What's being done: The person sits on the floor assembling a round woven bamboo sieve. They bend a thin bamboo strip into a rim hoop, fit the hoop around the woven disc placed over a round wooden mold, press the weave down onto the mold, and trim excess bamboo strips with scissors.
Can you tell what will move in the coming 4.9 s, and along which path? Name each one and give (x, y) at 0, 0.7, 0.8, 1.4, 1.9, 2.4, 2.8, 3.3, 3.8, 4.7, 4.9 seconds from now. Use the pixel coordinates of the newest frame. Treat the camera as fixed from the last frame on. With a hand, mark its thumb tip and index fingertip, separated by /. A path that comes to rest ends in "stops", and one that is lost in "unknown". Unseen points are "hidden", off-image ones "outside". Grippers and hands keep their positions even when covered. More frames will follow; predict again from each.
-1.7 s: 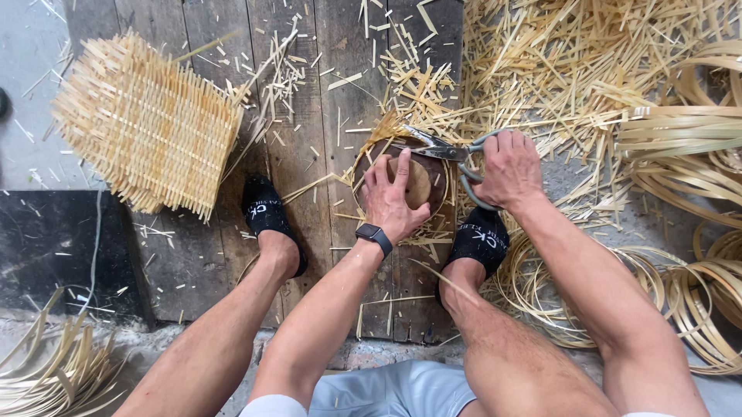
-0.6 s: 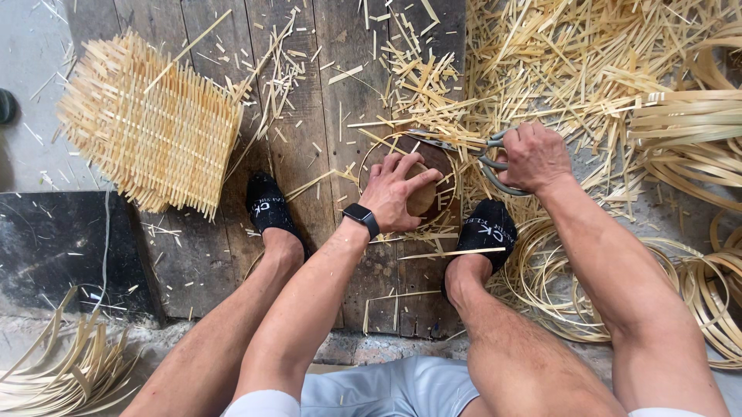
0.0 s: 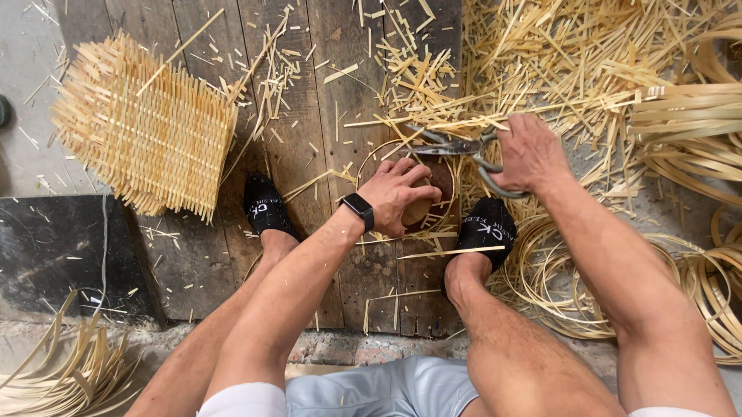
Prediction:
large metal scissors: (467, 147) (471, 151) (467, 155) (543, 103) (543, 103) (543, 103) (543, 103) (544, 100) (525, 172) (535, 123) (535, 123)
round wooden mold: (407, 188) (409, 189) (408, 190) (410, 194) (421, 194) (417, 191) (413, 168) (399, 174) (393, 173) (419, 182) (437, 186)
round woven bamboo sieve: (407, 186) (409, 189) (408, 190) (411, 191) (421, 192) (418, 190) (415, 168) (399, 176) (393, 177) (409, 163) (421, 169)
left hand: (396, 230)/(437, 198) (401, 230)/(436, 207) (404, 230)/(438, 208) (394, 136)/(389, 164) (423, 143)/(415, 138) (378, 185)/(375, 184) (387, 202)/(391, 202) (362, 190)/(365, 193) (354, 185)/(360, 189) (388, 183)/(385, 165) (423, 181)/(412, 156)
right hand: (485, 173)/(519, 147) (495, 164)/(522, 146) (494, 159)/(511, 153) (460, 175)/(463, 167) (458, 174)/(464, 174) (460, 188)/(463, 187) (454, 193)/(452, 196) (523, 148)/(560, 123) (514, 183)/(531, 189) (454, 191)/(488, 155) (421, 208)/(449, 169)

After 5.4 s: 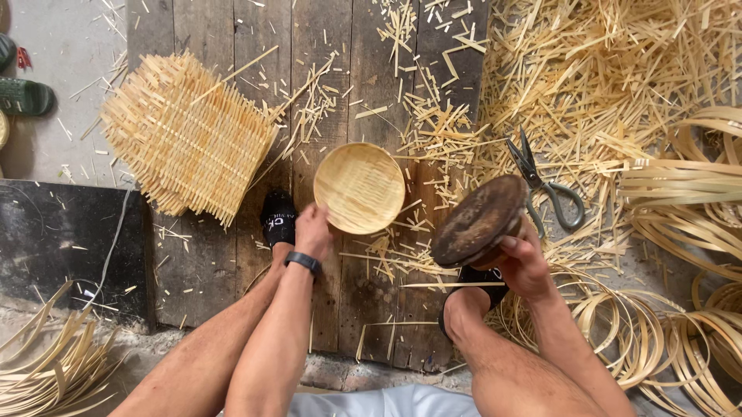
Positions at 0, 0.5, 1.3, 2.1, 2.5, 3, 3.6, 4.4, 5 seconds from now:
round wooden mold: (480, 222) (490, 220) (407, 193) (407, 193) (407, 193) (407, 193) hidden hidden hidden
round woven bamboo sieve: (359, 188) outside hidden hidden hidden hidden hidden hidden hidden
woven bamboo mat: (197, 136) (197, 136) (194, 123) (201, 130) (220, 129) (306, 102) (409, 198) (411, 204) (411, 204)
thin bamboo rim hoop: hidden hidden hidden hidden hidden hidden hidden (581, 305) (619, 280)
left hand: (326, 201)/(332, 199) (367, 113)/(357, 104) (263, 171)/(231, 155) (202, 165)/(203, 151) (235, 154)/(227, 145) (337, 195)/(348, 185) (365, 195)/(357, 188) (319, 200)/(299, 187) (338, 198)/(336, 188)
right hand: (502, 241)/(487, 210) (512, 237)/(504, 211) (456, 226)/(450, 226) (454, 225)/(449, 224) (452, 225)/(447, 222) (494, 198)/(469, 197) (455, 197)/(459, 191) (631, 288)/(617, 278) (697, 305)/(702, 309)

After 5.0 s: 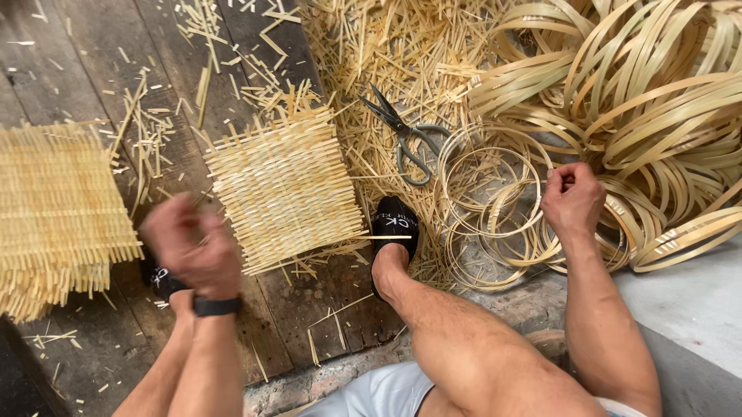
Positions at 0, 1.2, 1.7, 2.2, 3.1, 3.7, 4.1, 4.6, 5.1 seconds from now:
thin bamboo rim hoop: (496, 180) (370, 251) (361, 278) (368, 289) (290, 206) (266, 175) (274, 171) (295, 177) (295, 174)
left hand: (205, 210)/(194, 201) (355, 261)/(350, 239) (332, 243)/(336, 223) (238, 176)/(303, 227) (192, 163)/(203, 190) (173, 176)/(194, 198) (203, 183)/(215, 175) (248, 189)/(241, 187) (248, 188)/(245, 189)
right hand: (553, 174)/(557, 176) (390, 254)/(371, 236) (358, 249)/(336, 226) (301, 240)/(284, 229) (325, 135)/(332, 174) (342, 128)/(348, 172) (334, 146)/(333, 142) (337, 156)/(339, 148) (332, 146)/(335, 142)

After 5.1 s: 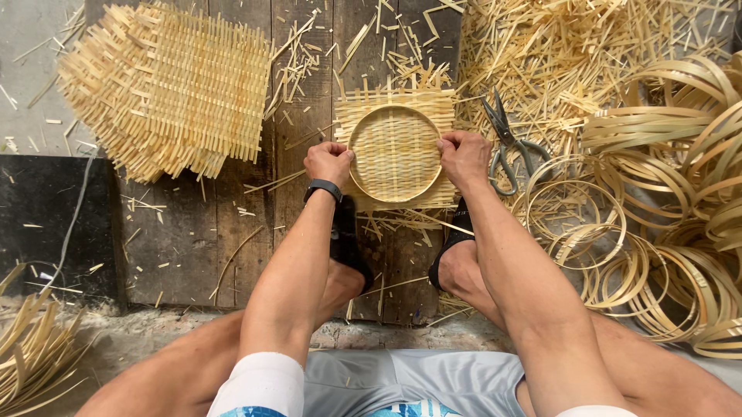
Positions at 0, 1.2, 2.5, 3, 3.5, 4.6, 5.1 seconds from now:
large metal scissors: (509, 142) (509, 142) (509, 142) (504, 144) (500, 163) (473, 165) (466, 154)
round wooden mold: hidden hidden (416, 138) (394, 156) (401, 159) stops
woven bamboo mat: (394, 148) (406, 124) (419, 137) (407, 144) (412, 152) stops
thin bamboo rim hoop: (395, 154) (407, 148) (414, 139) (394, 157) (401, 160) stops
left hand: (349, 152)/(345, 152) (395, 113)/(399, 107) (416, 161)/(409, 155) (425, 167)/(378, 127) (418, 186)/(411, 124) (424, 190)/(410, 134) (410, 200)/(421, 144)
right hand: (441, 141)/(444, 139) (375, 198)/(375, 150) (558, 175)/(558, 176) (509, 181)/(531, 167) (492, 197)/(498, 190) (475, 178)/(499, 178) (474, 173)/(496, 161)

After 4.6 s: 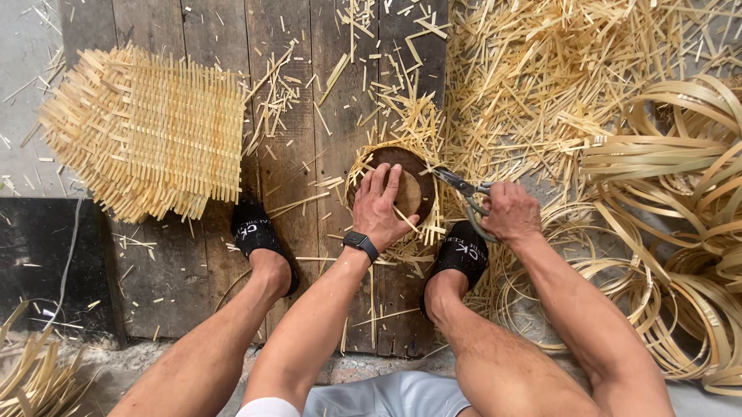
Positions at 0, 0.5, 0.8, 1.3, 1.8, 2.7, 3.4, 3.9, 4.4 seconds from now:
large metal scissors: (466, 190) (458, 179) (462, 180) (455, 174) (456, 173) (449, 174) (453, 182) stops
round wooden mold: (393, 188) (393, 191) (389, 191) (389, 192) (386, 196) (389, 197) (389, 199) (390, 203) (391, 205)
woven bamboo mat: (393, 188) (393, 190) (386, 190) (387, 191) (384, 195) (388, 195) (389, 197) (390, 202) (391, 205)
thin bamboo rim hoop: (393, 189) (393, 191) (388, 191) (388, 192) (386, 196) (389, 197) (389, 199) (390, 203) (391, 205)
left hand: (414, 217)/(396, 163) (401, 228)/(409, 173) (412, 228)/(387, 167) (398, 228)/(398, 173) (415, 215)/(372, 171) (397, 231)/(409, 188) (410, 223)/(395, 171) (400, 236)/(410, 182) (410, 234)/(403, 177)
right hand: (470, 200)/(496, 199) (469, 195)/(492, 182) (484, 184)/(495, 182) (474, 182)/(489, 174) (471, 195)/(493, 172) (466, 183)/(486, 175) (482, 183)/(483, 189) (480, 179)/(488, 182) (476, 179)/(489, 174)

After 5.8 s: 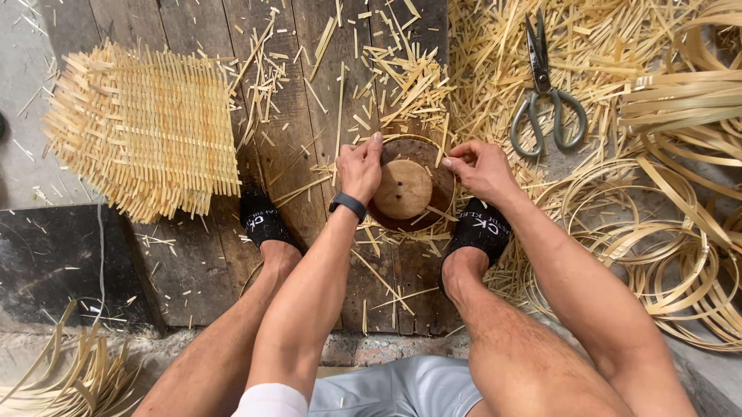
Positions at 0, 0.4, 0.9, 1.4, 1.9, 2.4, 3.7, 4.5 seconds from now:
round wooden mold: (406, 185) (417, 187) (413, 187) (413, 169) (415, 167) (430, 173) (520, 184) (426, 151)
woven bamboo mat: (408, 183) (419, 184) (415, 187) (415, 171) (415, 171) (417, 165) outside outside
thin bamboo rim hoop: (408, 183) (419, 184) (415, 187) (415, 171) (415, 171) (417, 165) outside outside
woven bamboo mat: (174, 123) (174, 123) (174, 123) (174, 123) (174, 123) (174, 123) (174, 123) (135, 94)
left hand: (378, 136)/(374, 139) (406, 135)/(398, 136) (373, 178)/(370, 176) (379, 201)/(384, 199) (390, 206)/(382, 187) (402, 175)/(406, 158) (277, 23)/(289, 29) (192, 148)/(169, 119)
right hand: (449, 163)/(453, 157) (452, 164)/(458, 165) (457, 185)/(459, 180) (456, 187)/(454, 185) (458, 176)/(472, 166) (416, 204)/(447, 159) (545, 198)/(528, 174) (468, 159)/(457, 157)

